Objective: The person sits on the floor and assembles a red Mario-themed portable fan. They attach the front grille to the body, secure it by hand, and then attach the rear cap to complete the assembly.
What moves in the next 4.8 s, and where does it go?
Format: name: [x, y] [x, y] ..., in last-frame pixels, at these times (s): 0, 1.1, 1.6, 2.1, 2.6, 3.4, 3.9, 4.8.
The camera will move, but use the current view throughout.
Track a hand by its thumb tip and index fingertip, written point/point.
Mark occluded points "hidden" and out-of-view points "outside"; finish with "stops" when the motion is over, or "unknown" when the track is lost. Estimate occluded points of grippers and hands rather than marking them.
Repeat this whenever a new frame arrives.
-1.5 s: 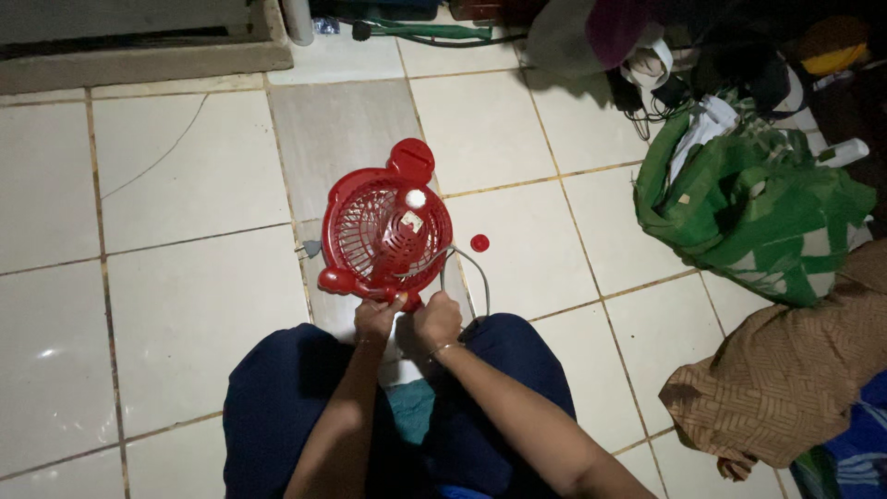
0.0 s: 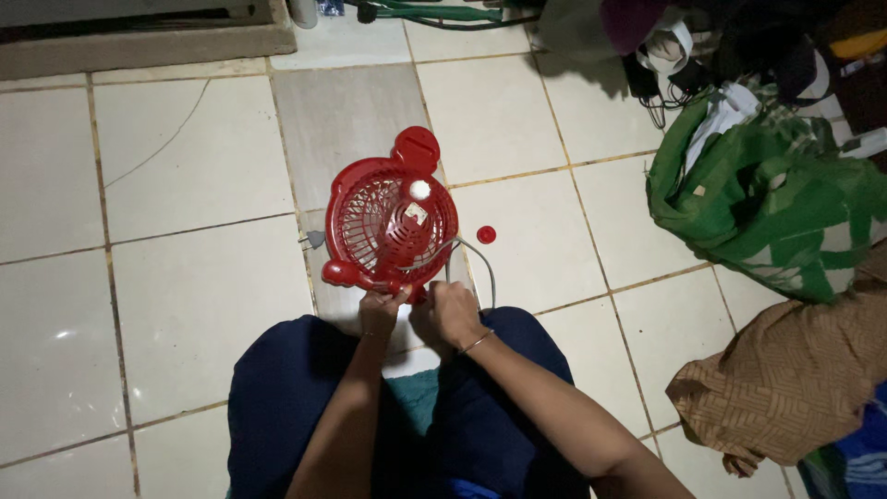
right hand: [432, 300]/[437, 299] [448, 307]/[446, 303] [435, 299]/[441, 308] [433, 287]/[441, 280] [449, 276]/[456, 281] [434, 308]/[430, 299] [438, 301]/[442, 290] [443, 316]/[442, 308]

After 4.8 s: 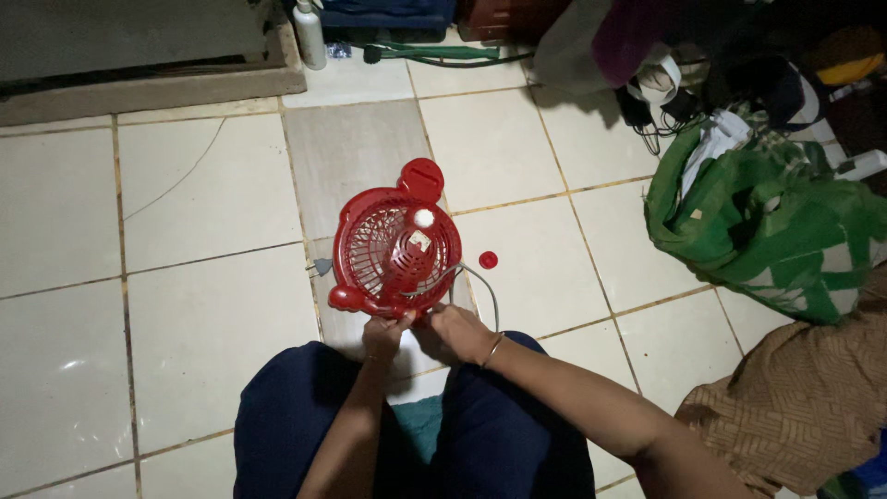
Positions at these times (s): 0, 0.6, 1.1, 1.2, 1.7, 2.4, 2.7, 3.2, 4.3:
right hand: [444, 340]/[443, 332] [436, 320]/[439, 315] [433, 313]/[447, 315] [433, 326]/[443, 323] [439, 333]/[441, 325] [441, 330]/[445, 316] [440, 333]/[442, 326] [439, 311]/[450, 316] [434, 331]/[440, 322]

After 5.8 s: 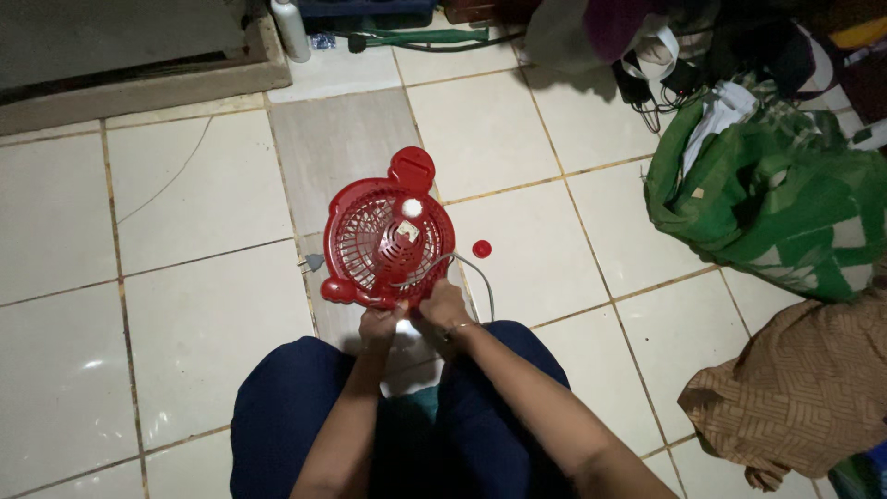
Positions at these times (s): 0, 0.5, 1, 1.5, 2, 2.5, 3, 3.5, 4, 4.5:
left hand: [403, 305]/[400, 298] [401, 303]/[398, 299] [403, 302]/[391, 296] [402, 304]/[393, 297] [400, 303]/[388, 301] [397, 303]/[387, 301] [401, 303]/[387, 299] [404, 308]/[392, 305] [404, 310]/[396, 306] [389, 306]/[381, 303]
right hand: [424, 300]/[435, 296] [423, 334]/[426, 336] [425, 295]/[436, 295] [407, 324]/[412, 316] [416, 306]/[424, 302] [419, 299]/[427, 294] [416, 317]/[426, 312] [422, 331]/[426, 335] [433, 306]/[445, 305] [443, 315]/[452, 308]

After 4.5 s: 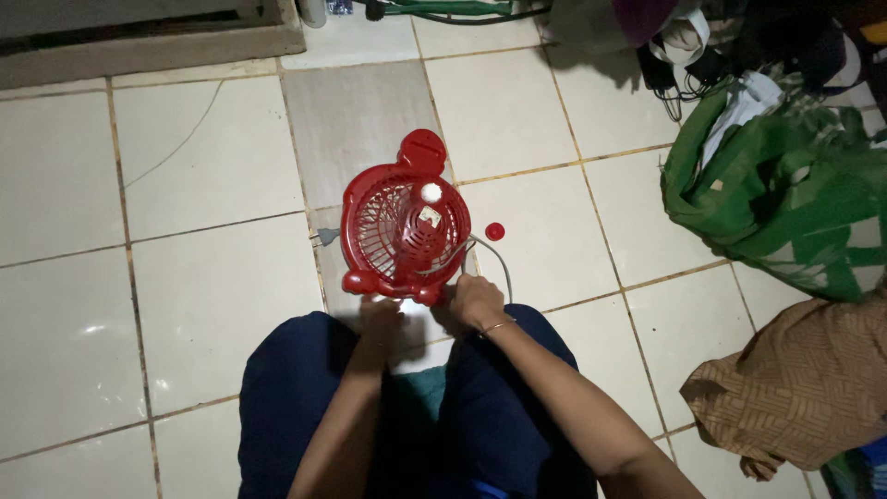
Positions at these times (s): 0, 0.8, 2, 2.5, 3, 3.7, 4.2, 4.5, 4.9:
thin screwdriver: [450, 294] [450, 313] [419, 294] hidden hidden [427, 300] stops
left hand: [400, 288]/[392, 284] [364, 275]/[375, 276] [403, 299]/[402, 280] [397, 305]/[400, 281] [401, 287]/[405, 280] [398, 283]/[399, 275] [404, 292]/[409, 276] [408, 297]/[413, 289] [399, 287]/[398, 270]
right hand: [456, 300]/[465, 293] [476, 318]/[465, 315] [428, 310]/[436, 300] [424, 291]/[433, 286] [401, 316]/[404, 308] [438, 288]/[430, 292] [417, 308]/[427, 301] [413, 314]/[412, 305] [424, 294]/[422, 295]

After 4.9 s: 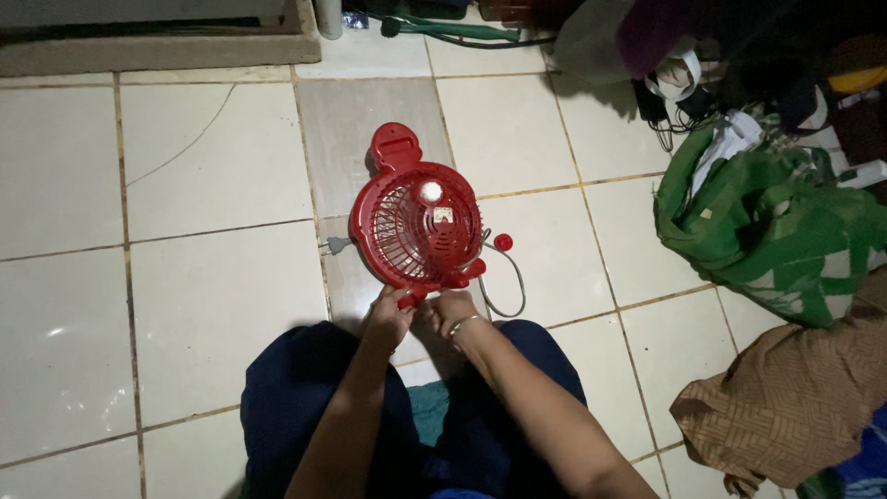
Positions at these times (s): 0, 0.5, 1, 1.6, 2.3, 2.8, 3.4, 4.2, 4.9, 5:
red portable fan: [416, 226] [416, 227] [415, 225] [418, 226] [414, 224] [419, 229] [401, 245] stops
thin screwdriver: [425, 305] hidden hidden hidden hidden [438, 294] [471, 273] [472, 276] [487, 289] [489, 291]
left hand: [405, 292]/[405, 276] [410, 295]/[409, 280] [401, 288]/[412, 280] [403, 290]/[404, 278] [405, 290]/[406, 282] [369, 221]/[359, 215] [371, 288]/[368, 279] [379, 298]/[373, 286] [384, 298]/[381, 282] [387, 300]/[384, 287]
right hand: [428, 301]/[427, 302] [421, 297]/[435, 295] [421, 308]/[427, 301] [428, 303]/[428, 286] [425, 298]/[437, 290] [416, 308]/[431, 305] [466, 285]/[476, 282] [482, 289]/[476, 282] [490, 276]/[495, 288] [483, 272]/[498, 272]

